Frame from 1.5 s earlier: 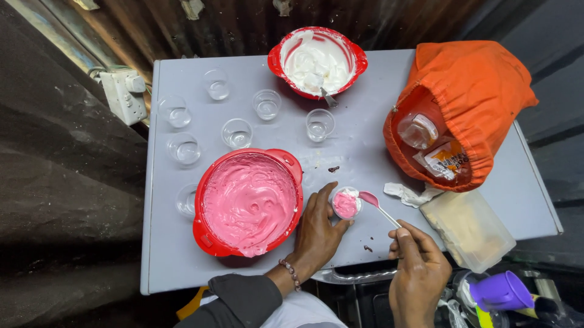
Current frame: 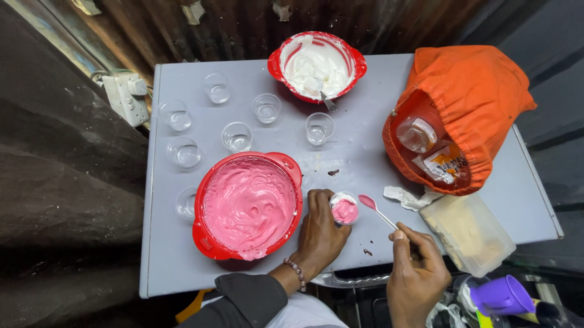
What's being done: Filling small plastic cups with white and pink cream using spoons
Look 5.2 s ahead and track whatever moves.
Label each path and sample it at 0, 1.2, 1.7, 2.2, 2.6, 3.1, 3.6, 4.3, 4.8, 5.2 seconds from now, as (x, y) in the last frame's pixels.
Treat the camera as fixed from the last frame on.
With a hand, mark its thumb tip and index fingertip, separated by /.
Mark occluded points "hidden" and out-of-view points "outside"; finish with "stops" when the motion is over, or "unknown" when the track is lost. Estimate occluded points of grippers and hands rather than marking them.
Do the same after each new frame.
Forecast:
small plastic cup filled with pink and white cream: (344, 210) (372, 188) (369, 193) (360, 211) (356, 210) stops
small white plastic spoon: (378, 211) (442, 212) (440, 215) (435, 228) (433, 233) (429, 236) (426, 240) (414, 227) (396, 222) (401, 226)
left hand: (347, 220)/(333, 196) (375, 209)/(378, 167) (371, 212)/(379, 180) (370, 232)/(364, 195) (363, 227)/(352, 199) (352, 226)/(345, 201) (359, 228)/(347, 204) (357, 229)/(346, 193) (363, 221)/(353, 192) (360, 221)/(350, 204)
right hand: (398, 229)/(395, 224) (462, 244)/(457, 229) (460, 246)/(456, 231) (459, 261)/(455, 248) (457, 266)/(453, 252) (454, 270)/(451, 256) (456, 271)/(452, 257) (434, 256)/(428, 247) (417, 249)/(413, 241) (423, 254)/(419, 246)

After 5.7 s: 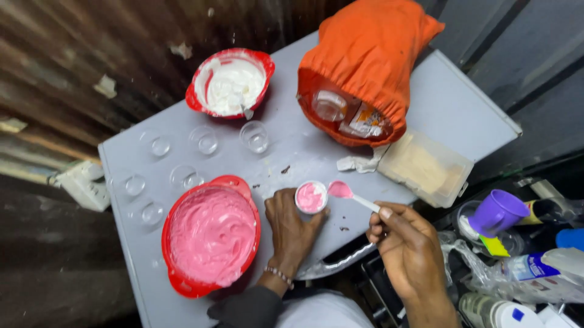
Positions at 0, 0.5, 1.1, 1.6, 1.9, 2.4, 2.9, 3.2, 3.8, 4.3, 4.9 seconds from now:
small plastic cup filled with pink and white cream: (311, 198) (312, 205) (300, 207) (300, 202) (304, 200) (315, 192) (315, 192) (315, 191) (313, 187) (318, 184) (310, 178)
small white plastic spoon: (353, 197) (353, 206) (384, 228) (392, 205) (393, 199) (395, 197) (393, 196) (394, 200) (391, 199) (392, 198) (384, 198)
left hand: (325, 212)/(296, 194) (324, 223)/(306, 190) (288, 195)/(304, 174) (287, 185)/(307, 169) (289, 192)/(311, 179) (329, 202)/(312, 181) (332, 213)/(289, 171) (329, 201)/(299, 168) (327, 197)/(298, 164) (327, 199)/(300, 162) (324, 203)/(297, 158)
right hand: (382, 213)/(375, 207) (384, 229)/(378, 221) (414, 256)/(409, 243) (425, 227)/(419, 220) (426, 220)/(418, 213) (427, 218)/(421, 210) (426, 217)/(418, 209) (426, 217)/(417, 210) (424, 217)/(417, 210) (423, 219)/(415, 210) (419, 218)/(410, 210)

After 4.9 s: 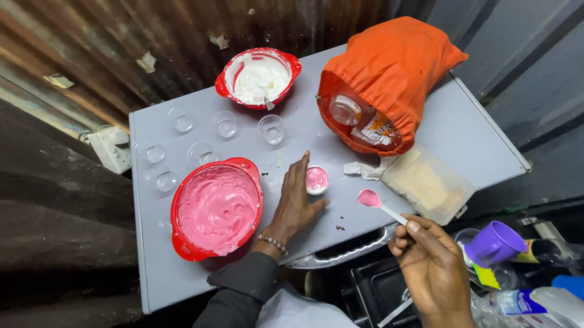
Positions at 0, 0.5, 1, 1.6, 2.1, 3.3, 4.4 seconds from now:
small plastic cup filled with pink and white cream: (316, 179) (316, 179) (316, 179) (314, 161) (308, 168) (311, 184) (311, 184)
small white plastic spoon: (381, 207) (379, 202) (378, 203) (381, 211) (380, 208) (248, 207) (248, 207)
left hand: (326, 205)/(308, 158) (325, 202)/(306, 155) (319, 197)/(307, 153) (308, 167)/(298, 128) (313, 180)/(298, 139) (134, 198)/(130, 194) (222, 97)/(223, 89)
right hand: (411, 231)/(404, 223) (406, 227)/(399, 220) (408, 226)/(401, 218) (412, 233)/(405, 223) (411, 231)/(404, 221) (250, 134)/(268, 129) (266, 111)/(260, 107)

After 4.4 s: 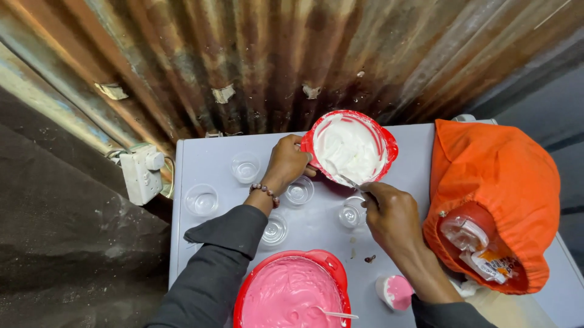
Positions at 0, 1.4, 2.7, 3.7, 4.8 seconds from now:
metal spoon: (354, 184) (437, 318) (445, 317) (448, 316) outside
left hand: (313, 160)/(309, 146) outside/(377, 304) outside/(378, 296) outside/(379, 299) outside
right hand: (367, 197)/(360, 189) outside outside outside (388, 314)/(421, 274)

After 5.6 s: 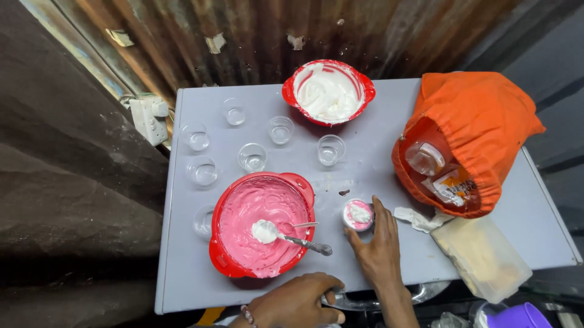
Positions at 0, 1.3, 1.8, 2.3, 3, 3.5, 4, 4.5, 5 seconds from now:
metal spoon: (292, 240) (311, 210) (319, 201) (322, 209) (323, 202) (336, 217) (356, 191) (331, 173) (325, 87)
left hand: (343, 317)/(344, 289) outside/(347, 323) (210, 266)/(215, 267) (216, 263)/(218, 244) (207, 247)/(226, 214) (213, 239)/(215, 211) (212, 227)/(209, 208) stops
right hand: (348, 228)/(375, 197) (354, 236)/(340, 228) (362, 234)/(346, 226) (354, 238)/(346, 229) (362, 229)/(346, 224) (370, 235)/(359, 227) (383, 222)/(378, 211) (368, 198)/(367, 192) (346, 101)/(350, 97)

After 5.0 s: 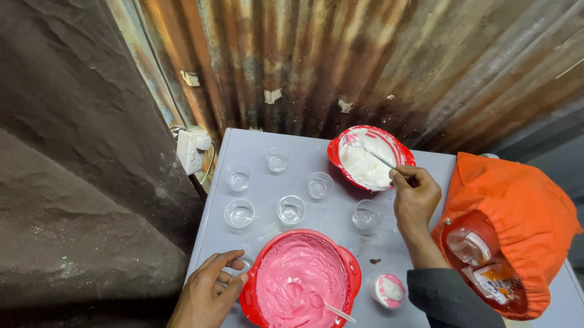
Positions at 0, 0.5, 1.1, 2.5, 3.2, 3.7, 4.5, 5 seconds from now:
small plastic cup filled with pink and white cream: (389, 291) (389, 291) (389, 291) (401, 290) (416, 311) outside (389, 211) (302, 169)
metal spoon: (374, 155) (360, 162) (359, 164) (359, 164) (359, 164) (359, 164) (359, 164) hidden
red bowl of pink cream: (300, 281) (300, 281) (298, 282) (306, 293) (353, 224) (373, 271) (413, 309) (389, 289)
left hand: (243, 276)/(245, 254) (245, 273)/(248, 251) (250, 277)/(254, 269) (258, 285)/(259, 277) (296, 213)/(299, 205) (319, 250)/(324, 245) (365, 290)/(358, 274) (302, 228)/(288, 193)
right hand: (392, 171)/(396, 168) (371, 179)/(371, 178) (398, 195)/(395, 183) (386, 298)/(416, 281) (400, 315)/(431, 294) outside (379, 237)/(390, 192) (306, 184)/(307, 155)

